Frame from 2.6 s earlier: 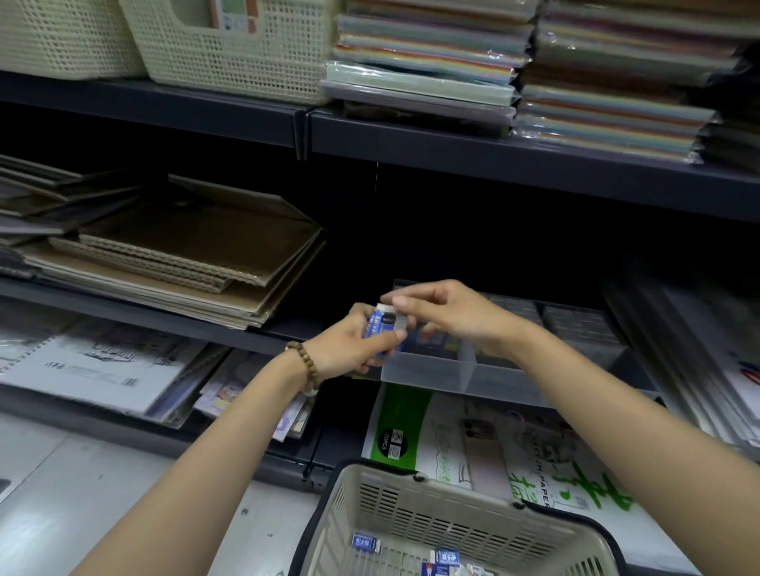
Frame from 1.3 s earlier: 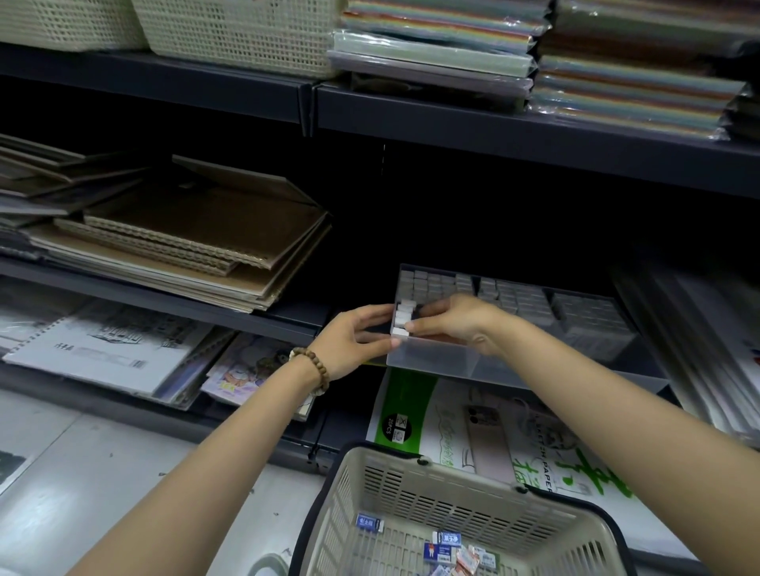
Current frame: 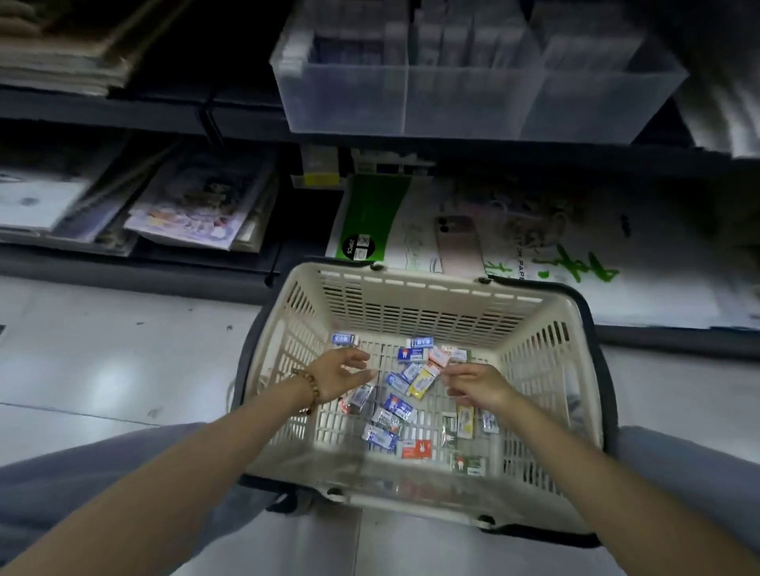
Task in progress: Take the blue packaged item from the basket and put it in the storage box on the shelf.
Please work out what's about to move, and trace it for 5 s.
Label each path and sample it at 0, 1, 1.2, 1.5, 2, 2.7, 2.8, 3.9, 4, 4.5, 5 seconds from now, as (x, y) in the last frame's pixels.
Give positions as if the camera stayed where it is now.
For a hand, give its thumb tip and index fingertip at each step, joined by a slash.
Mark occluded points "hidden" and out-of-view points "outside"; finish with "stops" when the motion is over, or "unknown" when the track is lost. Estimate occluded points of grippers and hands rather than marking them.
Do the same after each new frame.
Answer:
blue and white eraser: (344, 340) (344, 340) (344, 340) (352, 335) (353, 335) (354, 335) (354, 317) (189, 41) (190, 38) (218, 55) (239, 4)
blue and white eraser: (397, 382) (367, 359) (356, 343) (354, 345) (353, 355) (366, 338) (368, 320) (213, 24) (213, 22) (244, 40) outside
blue and white eraser: (420, 343) (420, 343) (418, 340) (427, 346) (427, 359) (413, 358) (415, 331) outside outside (303, 16) outside
left hand: (375, 372)/(369, 356) (367, 363)/(368, 362) (353, 347)/(352, 346) (351, 345)/(347, 339) (352, 365)/(347, 354) (364, 338)/(367, 341) (366, 320)/(370, 323) (206, 8)/(223, 19) (204, 13)/(219, 16) (236, 21)/(254, 21) outside
right hand: (442, 384)/(440, 377) (416, 338)/(427, 343) (420, 339)/(427, 340) (430, 348)/(434, 350) (427, 356)/(430, 355) (410, 357)/(410, 339) (413, 331)/(409, 310) outside outside outside outside

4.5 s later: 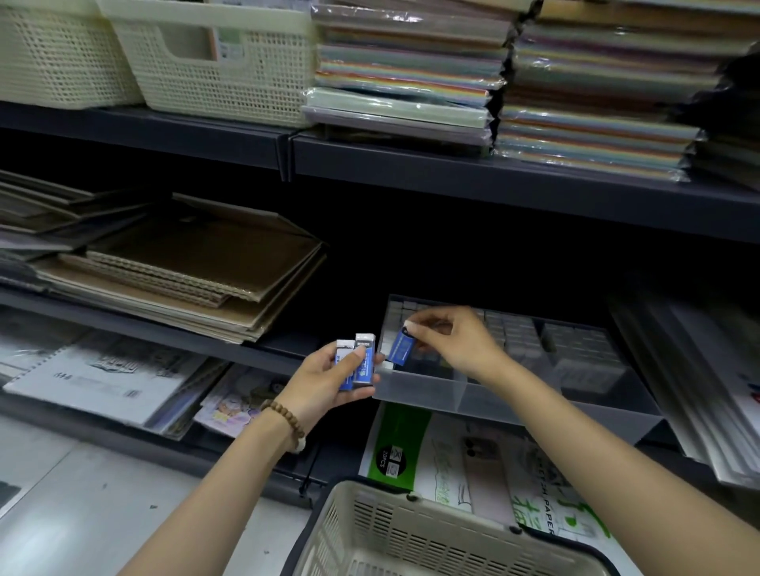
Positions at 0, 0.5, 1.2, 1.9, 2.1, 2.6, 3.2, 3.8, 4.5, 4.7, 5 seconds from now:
blue and white eraser: (344, 362) (370, 347) (390, 356) (413, 345) (403, 342) (407, 347) (405, 346) (406, 346) hidden hidden hidden
blue and white eraser: (365, 359) (377, 345) (395, 360) (413, 349) (403, 346) (406, 351) (404, 351) (404, 351) hidden hidden hidden
blue and white eraser: (403, 347) (401, 349) (402, 366) (412, 353) (403, 352) (405, 357) (404, 357) (402, 356) hidden hidden hidden
left hand: (362, 348)/(372, 345) (387, 335)/(402, 336) (404, 352)/(410, 341) (400, 385)/(383, 331) (399, 382)/(388, 334) (396, 383)/(385, 336) (397, 388)/(383, 339) (423, 574)/(404, 518) outside outside outside
right hand: (409, 328)/(405, 324) (410, 330)/(408, 327) (404, 346)/(399, 328) (413, 346)/(417, 319) (400, 350)/(403, 321) (404, 352)/(415, 344) (411, 351)/(416, 347) (484, 559)/(477, 539) outside outside outside

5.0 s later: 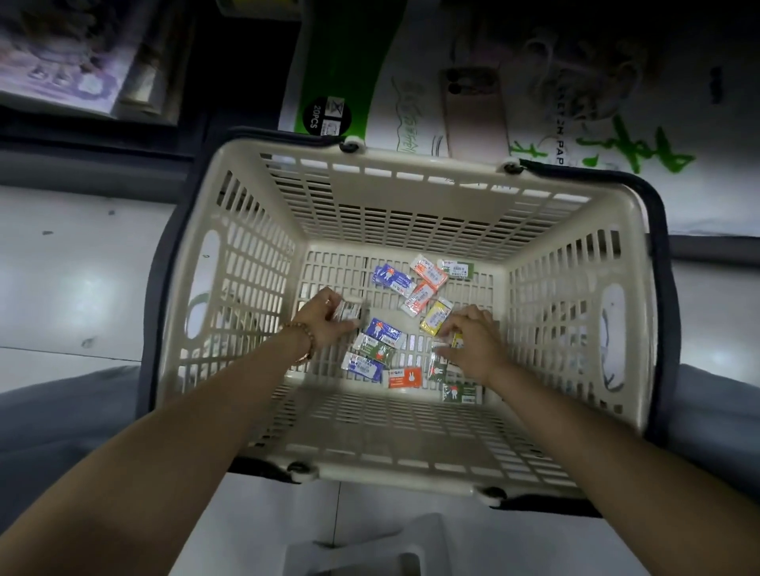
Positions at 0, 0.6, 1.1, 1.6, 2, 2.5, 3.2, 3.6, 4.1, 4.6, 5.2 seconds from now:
dark blue rabbit eraser: (400, 283) (388, 302) (393, 314) (371, 297) (338, 335) (349, 321) (290, 279) (304, 284) (337, 236) (372, 66) hidden
dark blue rabbit eraser: (385, 276) (410, 282) (432, 287) (392, 340) (377, 350) (350, 341) (295, 291) (309, 297) (359, 250) (390, 81) hidden
dark blue rabbit eraser: (385, 333) (385, 333) (385, 333) (385, 333) (371, 351) (348, 347) (297, 296) (311, 301) (365, 257) (405, 87) hidden
dark blue rabbit eraser: (362, 366) (362, 366) (362, 366) (362, 366) (362, 366) (362, 366) (356, 351) (384, 326) (391, 225) (453, 86) hidden
green rabbit eraser: (373, 349) (373, 349) (373, 349) (373, 349) (373, 349) (373, 349) (365, 339) (396, 324) (418, 247) (505, 77) hidden
left hand: (358, 323)/(345, 308) (341, 321)/(337, 308) (388, 333)/(396, 297) (366, 292)/(363, 289) (331, 341)/(331, 335) (355, 288)/(365, 325) (295, 267)/(296, 272) (310, 273)/(315, 281) (352, 206)/(362, 220) outside/(476, 27) unknown
right hand: (433, 349)/(439, 334) (388, 313)/(394, 292) (429, 292)/(427, 298) (400, 340)/(399, 336) (375, 363)/(385, 349) (356, 342)/(363, 307) (352, 361)/(375, 324) (379, 334)/(397, 316) (377, 234)/(397, 218) (459, 32)/outside unknown

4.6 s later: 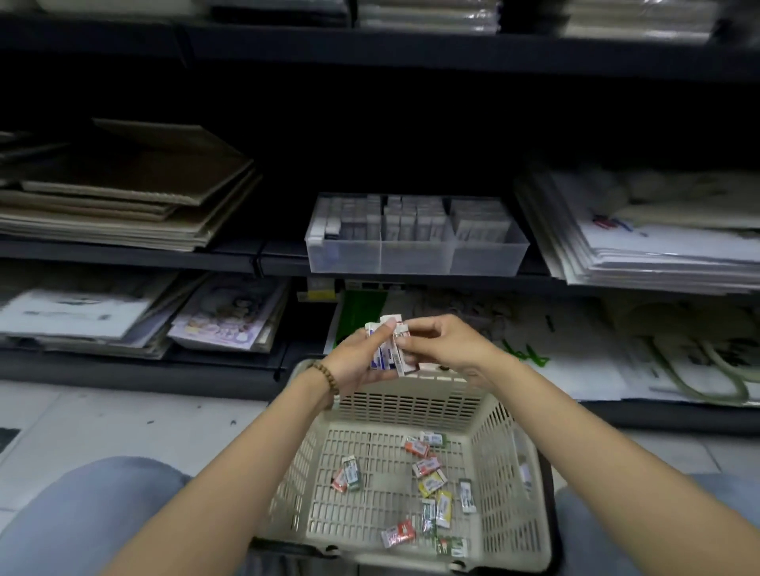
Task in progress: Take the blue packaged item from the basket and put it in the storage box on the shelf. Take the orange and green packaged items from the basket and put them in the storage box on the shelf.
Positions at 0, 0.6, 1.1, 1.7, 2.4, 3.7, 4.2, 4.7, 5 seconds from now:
dark blue rabbit eraser: (378, 342) (383, 267) (353, 188) (345, 220) (345, 221) hidden hidden hidden hidden
dark blue rabbit eraser: (382, 347) (387, 269) (355, 189) (345, 222) (345, 223) hidden hidden hidden hidden
dark blue rabbit eraser: (386, 348) (388, 266) (355, 187) (342, 221) (341, 223) hidden hidden hidden hidden
dark blue rabbit eraser: (397, 348) (395, 280) (364, 203) (352, 237) (350, 238) hidden hidden hidden hidden
green rabbit eraser: (405, 348) (398, 287) (365, 208) (353, 246) (349, 252) hidden hidden hidden hidden
green rabbit eraser: (350, 472) (350, 472) (350, 472) (350, 472) (350, 472) (352, 469) (364, 480) (380, 450) (378, 449)
orange rabbit eraser: (340, 481) (340, 481) (340, 481) (340, 481) (340, 481) hidden hidden (374, 463) hidden
orange rabbit eraser: (426, 467) (426, 467) (426, 467) (426, 467) (426, 467) (426, 467) (432, 473) (418, 443) (397, 447)
left hand: (394, 319)/(403, 333) (398, 279)/(395, 259) (329, 220)/(316, 195) (333, 260)/(330, 221) (335, 261)/(328, 222) (359, 476)/(341, 471) (370, 485)/(352, 473) (385, 449)/(387, 453) (395, 442)/(392, 449)
right hand: (394, 343)/(387, 333) (396, 267)/(389, 255) (360, 200)/(360, 178) (343, 241)/(349, 204) (339, 236)/(363, 236) (427, 490)/(422, 458) (431, 496)/(437, 468) (426, 447)/(423, 449) (411, 452)/(408, 453)

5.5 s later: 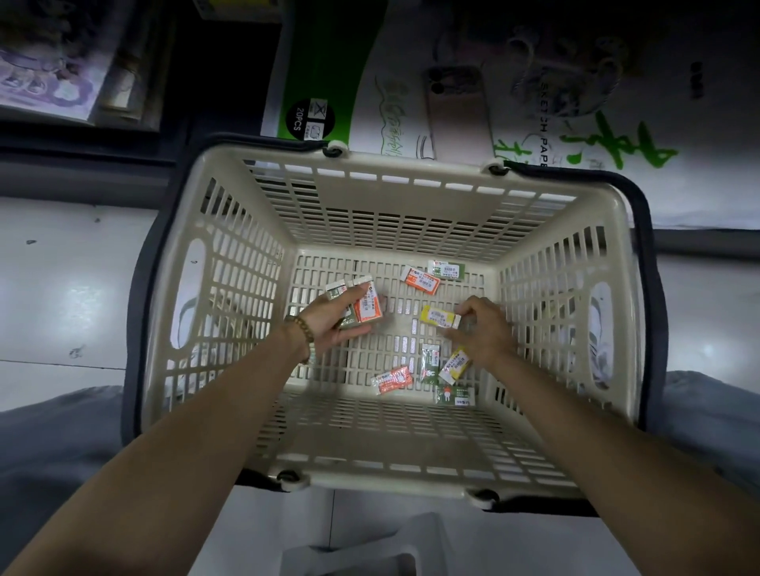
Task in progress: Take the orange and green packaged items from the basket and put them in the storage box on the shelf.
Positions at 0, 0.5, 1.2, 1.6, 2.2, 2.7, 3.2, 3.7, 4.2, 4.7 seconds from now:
green rabbit eraser: (342, 303) (353, 292) (320, 271) (293, 233) hidden hidden hidden hidden hidden outside
orange rabbit eraser: hidden hidden hidden (328, 243) outside hidden hidden hidden hidden outside
orange rabbit eraser: (367, 302) (376, 306) (358, 259) (358, 218) outside hidden hidden hidden hidden outside
orange rabbit eraser: (420, 280) (403, 270) (369, 250) (395, 214) outside hidden hidden hidden hidden outside
yellow rabbit eraser: (441, 317) (385, 285) (360, 265) (368, 224) hidden hidden hidden hidden hidden outside
left hand: (369, 286)/(368, 299) (389, 302)/(378, 296) (350, 252)/(353, 258) (318, 199)/(348, 214) unknown
right hand: (441, 332)/(455, 318) (401, 268)/(394, 260) (370, 257)/(374, 257) (383, 222)/(369, 195) unknown

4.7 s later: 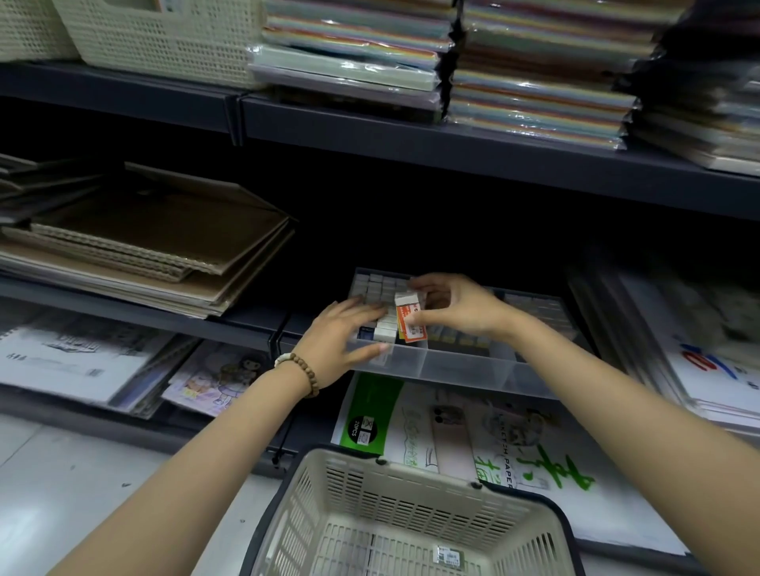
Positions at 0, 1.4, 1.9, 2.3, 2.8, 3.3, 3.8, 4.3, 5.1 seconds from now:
orange rabbit eraser: (412, 317) (405, 344) hidden hidden hidden hidden hidden hidden hidden
left hand: (387, 343)/(386, 302) (405, 558)/(404, 531) outside outside outside outside (416, 567)/outside outside outside
right hand: (403, 320)/(407, 281) outside/(446, 558) outside outside outside outside outside outside outside

